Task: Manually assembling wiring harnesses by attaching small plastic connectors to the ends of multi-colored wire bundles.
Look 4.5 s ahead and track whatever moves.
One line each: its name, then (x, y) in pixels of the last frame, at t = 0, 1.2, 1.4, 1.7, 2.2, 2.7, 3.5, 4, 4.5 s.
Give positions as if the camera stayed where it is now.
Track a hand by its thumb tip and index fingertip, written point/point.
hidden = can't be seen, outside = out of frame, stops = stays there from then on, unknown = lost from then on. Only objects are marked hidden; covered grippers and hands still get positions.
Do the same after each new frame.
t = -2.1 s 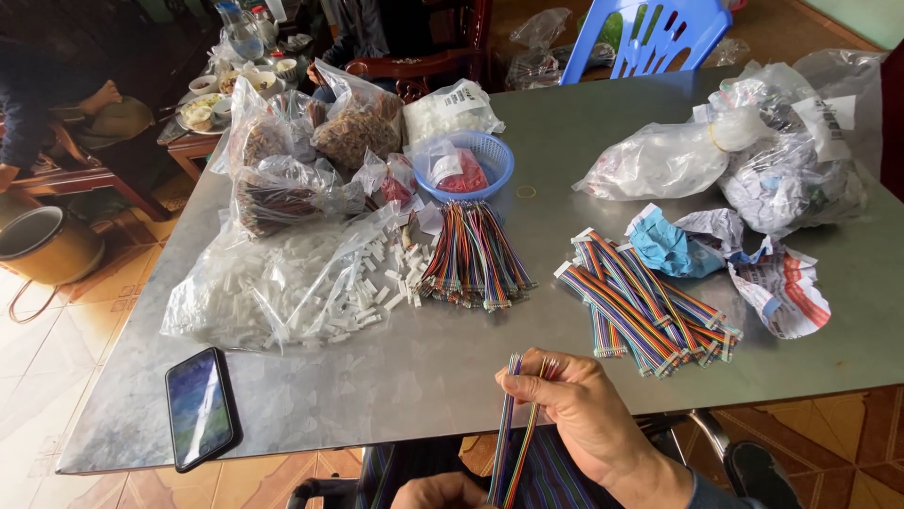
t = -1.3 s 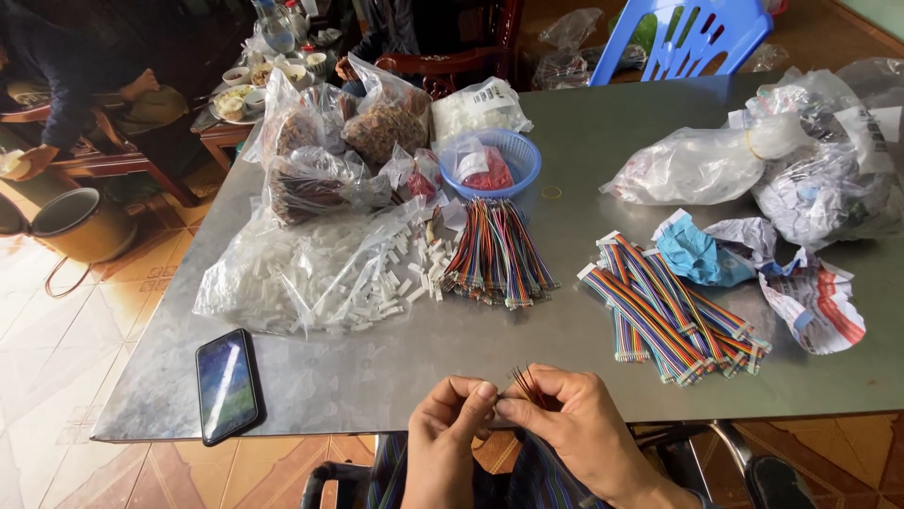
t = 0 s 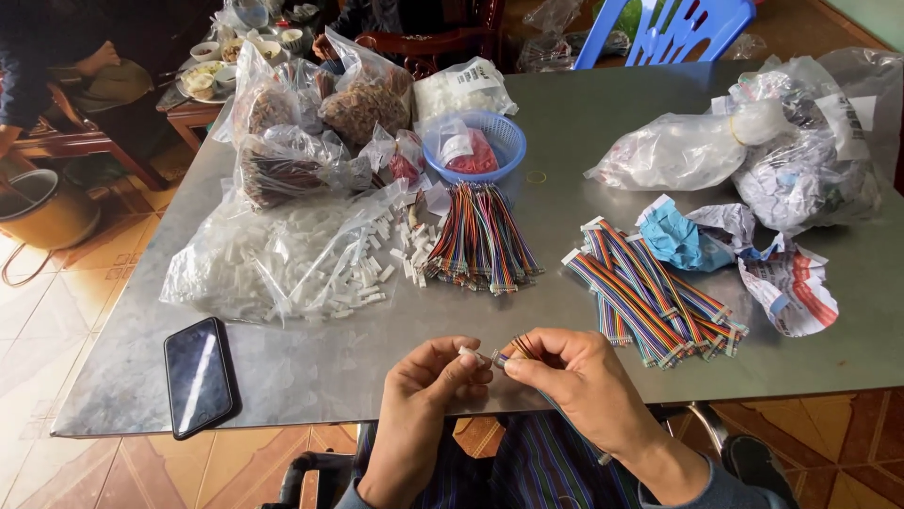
rainbow ribbon cable: (554, 400) (550, 406) (556, 407) (561, 414) (514, 360) (515, 359) (512, 359) (507, 369) (539, 368)
small white plastic connector: (470, 353) (481, 362) (485, 362) (483, 361) (484, 360) (482, 359) (482, 359) (488, 358) (525, 284)
left hand: (473, 357)/(479, 347) (474, 362)/(488, 343) (478, 370)/(490, 345) (480, 371)/(490, 347) (480, 369)/(490, 347) (478, 366)/(486, 344) (474, 359)/(484, 354) (480, 362)/(487, 379) (542, 430)/(536, 420)
right hand: (508, 363)/(505, 375) (495, 373)/(512, 392) (501, 374)/(519, 393) (497, 376)/(523, 389) (498, 370)/(523, 388) (495, 372)/(526, 388) (490, 366)/(494, 387) (488, 375)/(495, 394) (529, 307)/(517, 312)

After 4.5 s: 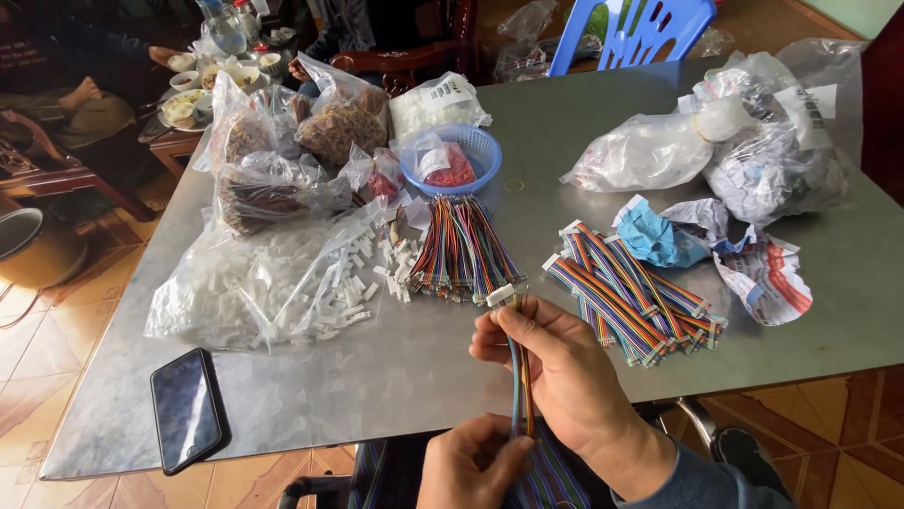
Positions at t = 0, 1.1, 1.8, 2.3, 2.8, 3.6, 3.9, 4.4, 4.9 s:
rainbow ribbon cable: (521, 375) (501, 402) (528, 454) (533, 439) (544, 444) (545, 443) (547, 444) (506, 398) (500, 395)
small white plastic connector: (500, 294) (494, 326) hidden hidden (465, 379) (473, 381) stops
left hand: (530, 436)/(524, 427) (498, 454)/(487, 456) (483, 394)/(472, 406) (472, 377)/(475, 384) (460, 384)/(468, 376) (463, 377)/(474, 370) (473, 386)/(475, 371) stops
right hand: (506, 316)/(494, 322) (501, 351)/(503, 357) (475, 408)/(506, 421) (482, 385)/(486, 399) (488, 376)/(491, 391) (487, 380)/(487, 395) (491, 380)/(495, 399) (488, 378)/(502, 400) (485, 379)/(490, 397)

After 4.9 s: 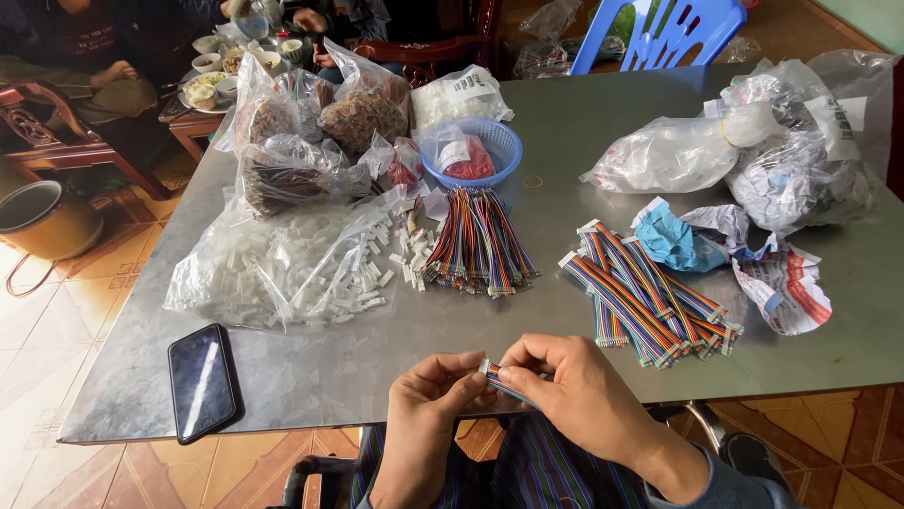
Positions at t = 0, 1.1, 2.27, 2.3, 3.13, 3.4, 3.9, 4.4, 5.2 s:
rainbow ribbon cable: (514, 386) (501, 367) (582, 409) (583, 408) (583, 400) (578, 375) (593, 317) stops
small white plastic connector: (486, 368) hidden (533, 343) (533, 341) (530, 339) (526, 319) (545, 267) stops
rainbow ribbon cable: hidden hidden hidden hidden (463, 254) (442, 284) (409, 285) (436, 301) (489, 334)
left hand: (484, 373)/(483, 359) (482, 354)/(490, 364) (524, 306)/(492, 289) (531, 298)/(496, 279) (447, 317)/(450, 299) (445, 347)/(435, 333) (439, 343)/(426, 317) (450, 361)/(443, 330) (490, 395)/(453, 338)
right hand: (500, 369)/(505, 387) (488, 375)/(489, 377) (552, 373)/(568, 393) (552, 372)/(568, 392) (554, 366)/(568, 387) (554, 344)/(558, 357) unknown

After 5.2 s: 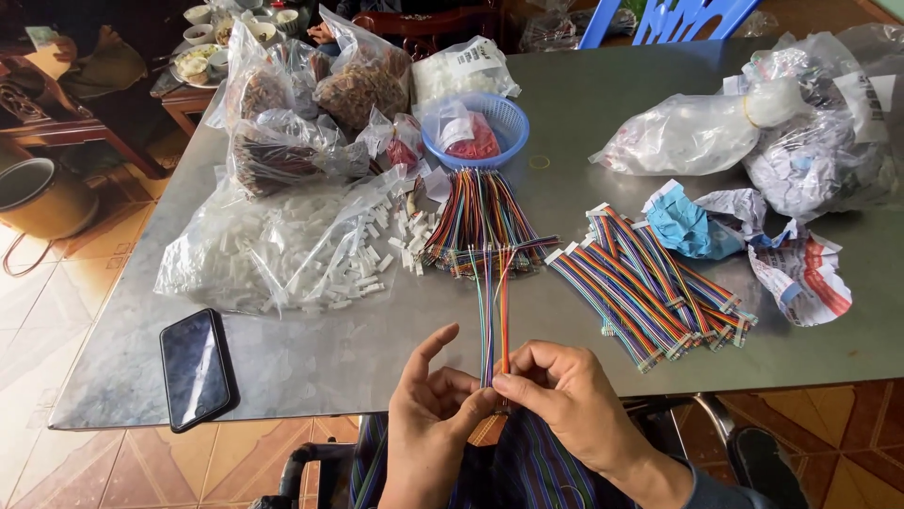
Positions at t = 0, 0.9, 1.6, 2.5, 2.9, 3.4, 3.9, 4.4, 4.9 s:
rainbow ribbon cable: (494, 325) (519, 334) (526, 398) (534, 438) (522, 369) (545, 392) (546, 384) (515, 339) (503, 337)
small white plastic connector: hidden hidden hidden hidden hidden hidden hidden (470, 360) (454, 341)
left hand: (495, 390)/(456, 329) (505, 405)/(464, 329) (514, 461)/(484, 377) (502, 380)/(492, 395) (476, 355)/(469, 376) (426, 299)/(415, 279) (404, 275)/(403, 275) (469, 359)/(471, 344) (452, 340)/(461, 326)
right hand: (495, 380)/(501, 394) (489, 393)/(494, 397) (506, 350)/(503, 346) (493, 393)/(517, 408) (484, 372)/(498, 393) (507, 348)/(506, 356) (504, 348)/(510, 360) (500, 350)/(497, 363) (493, 346)/(492, 363)

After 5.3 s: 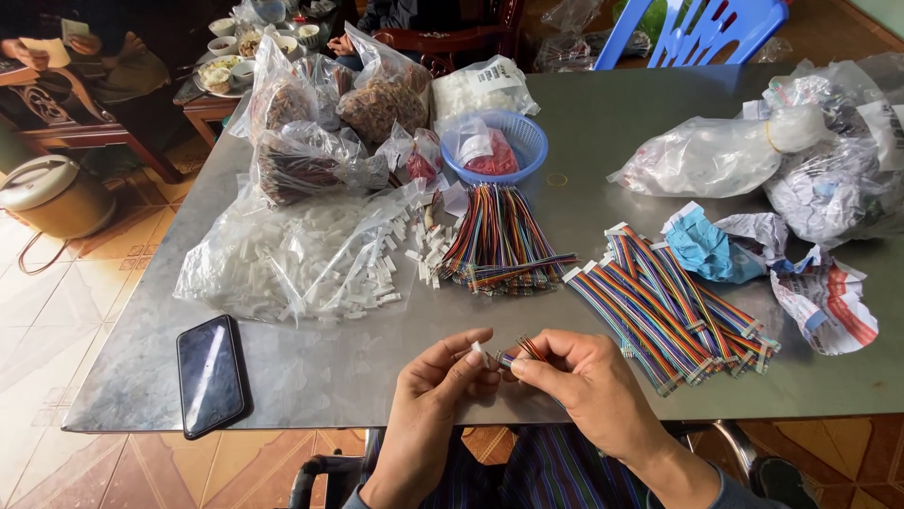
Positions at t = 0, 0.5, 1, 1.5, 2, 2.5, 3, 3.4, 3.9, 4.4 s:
rainbow ribbon cable: (523, 353) (515, 359) (521, 367) (529, 369) (569, 419) (529, 372) (565, 422) (528, 370) stops
small white plastic connector: (480, 352) (485, 355) (491, 362) (495, 365) (499, 370) (492, 369) (498, 371) (491, 364) (496, 366) (495, 358)
left hand: (477, 354)/(490, 334) (477, 354)/(492, 332) (483, 359)/(499, 341) (488, 368)/(502, 345) (492, 376)/(504, 352) (490, 373)/(502, 352) (493, 376)/(505, 352) (487, 371)/(499, 350) (488, 372)/(502, 351) (487, 363)/(498, 345)
right hand: (513, 363)/(515, 381) (505, 370)/(506, 389) (507, 374)/(514, 391) (514, 376)/(539, 399) (509, 380)/(526, 397) (508, 380)/(513, 399) (506, 389)/(530, 403) (503, 383)/(517, 398) (503, 378)/(513, 395) (505, 371)/(511, 390)

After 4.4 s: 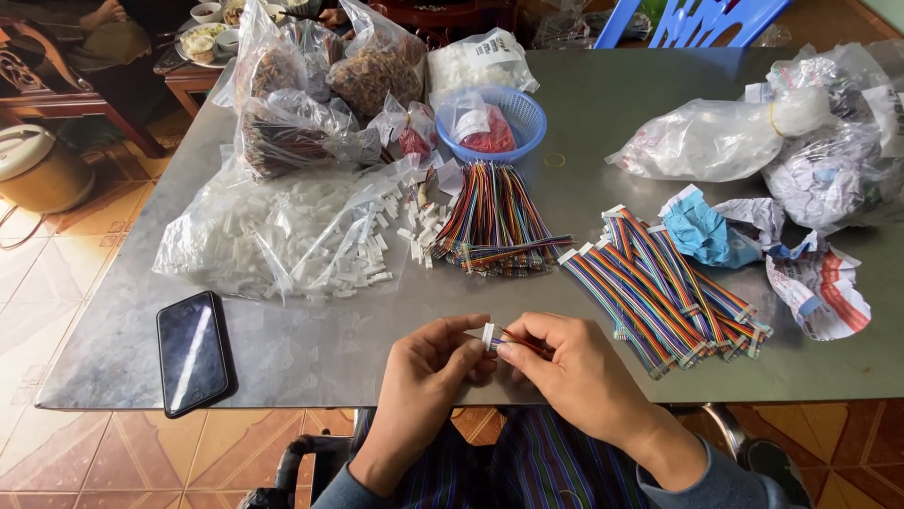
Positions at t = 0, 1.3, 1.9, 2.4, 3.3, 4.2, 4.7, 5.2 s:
rainbow ribbon cable: (523, 345) (535, 358) (505, 338) (493, 341) (524, 393) (562, 413) (565, 404) (560, 417)
small white plastic connector: (489, 335) (522, 275) (483, 256) (478, 266) (484, 309) (485, 343) (485, 361) (492, 349)
left hand: (480, 340)/(491, 322) (546, 425)/(541, 423) (520, 411)/(508, 427) (509, 418)/(505, 426) (515, 436)/(496, 438) (500, 351)/(498, 341) (486, 363)/(496, 351) (482, 348)/(491, 338)
right hand: (499, 347)/(504, 367) (523, 298)/(514, 306) (502, 397)/(513, 407) (496, 388)/(497, 401) (518, 340)/(528, 353) (510, 357)/(513, 371) (523, 339)/(522, 355) (513, 352)/(510, 367)

